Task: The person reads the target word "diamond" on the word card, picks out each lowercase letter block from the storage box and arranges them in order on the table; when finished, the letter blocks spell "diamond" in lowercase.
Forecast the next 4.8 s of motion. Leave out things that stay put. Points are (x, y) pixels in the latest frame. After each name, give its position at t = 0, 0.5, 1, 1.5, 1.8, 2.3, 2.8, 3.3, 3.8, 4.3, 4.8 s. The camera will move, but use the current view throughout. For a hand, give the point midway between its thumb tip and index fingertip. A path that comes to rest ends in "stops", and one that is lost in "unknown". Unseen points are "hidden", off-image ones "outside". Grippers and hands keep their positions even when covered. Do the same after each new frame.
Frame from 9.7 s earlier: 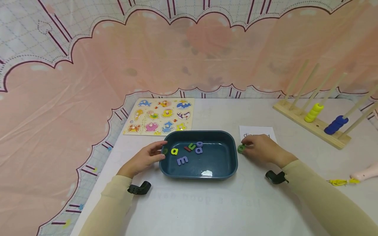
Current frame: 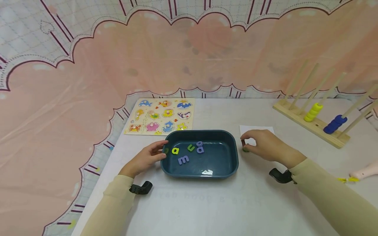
dark red letter i block: (243, 142) (252, 145) stops
right hand: (239, 144) (246, 146) (248, 146) (246, 147) (246, 147) (247, 147) (247, 145) (239, 138) (214, 140) (198, 141) (185, 146)

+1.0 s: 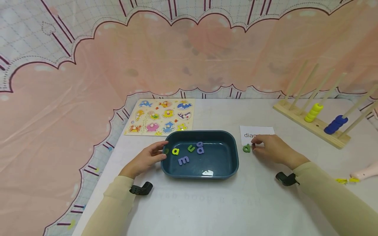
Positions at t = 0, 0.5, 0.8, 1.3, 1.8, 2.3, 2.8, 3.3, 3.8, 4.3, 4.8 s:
right hand: (248, 147) (246, 148) (247, 148) (247, 147) (247, 146) (239, 139) (214, 140) (198, 141) (186, 147) (180, 149) (175, 152)

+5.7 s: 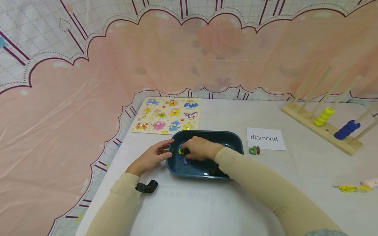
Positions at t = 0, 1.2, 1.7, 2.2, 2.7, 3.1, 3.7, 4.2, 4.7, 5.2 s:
yellow letter a block: (181, 151) (188, 152) (188, 149) (198, 144) (219, 139) (236, 140) (258, 143) (264, 146) (265, 147) (264, 149)
right hand: (178, 155) (184, 152) (184, 148) (195, 144) (216, 139) (233, 140) (256, 143) (261, 146) (261, 146) (261, 149)

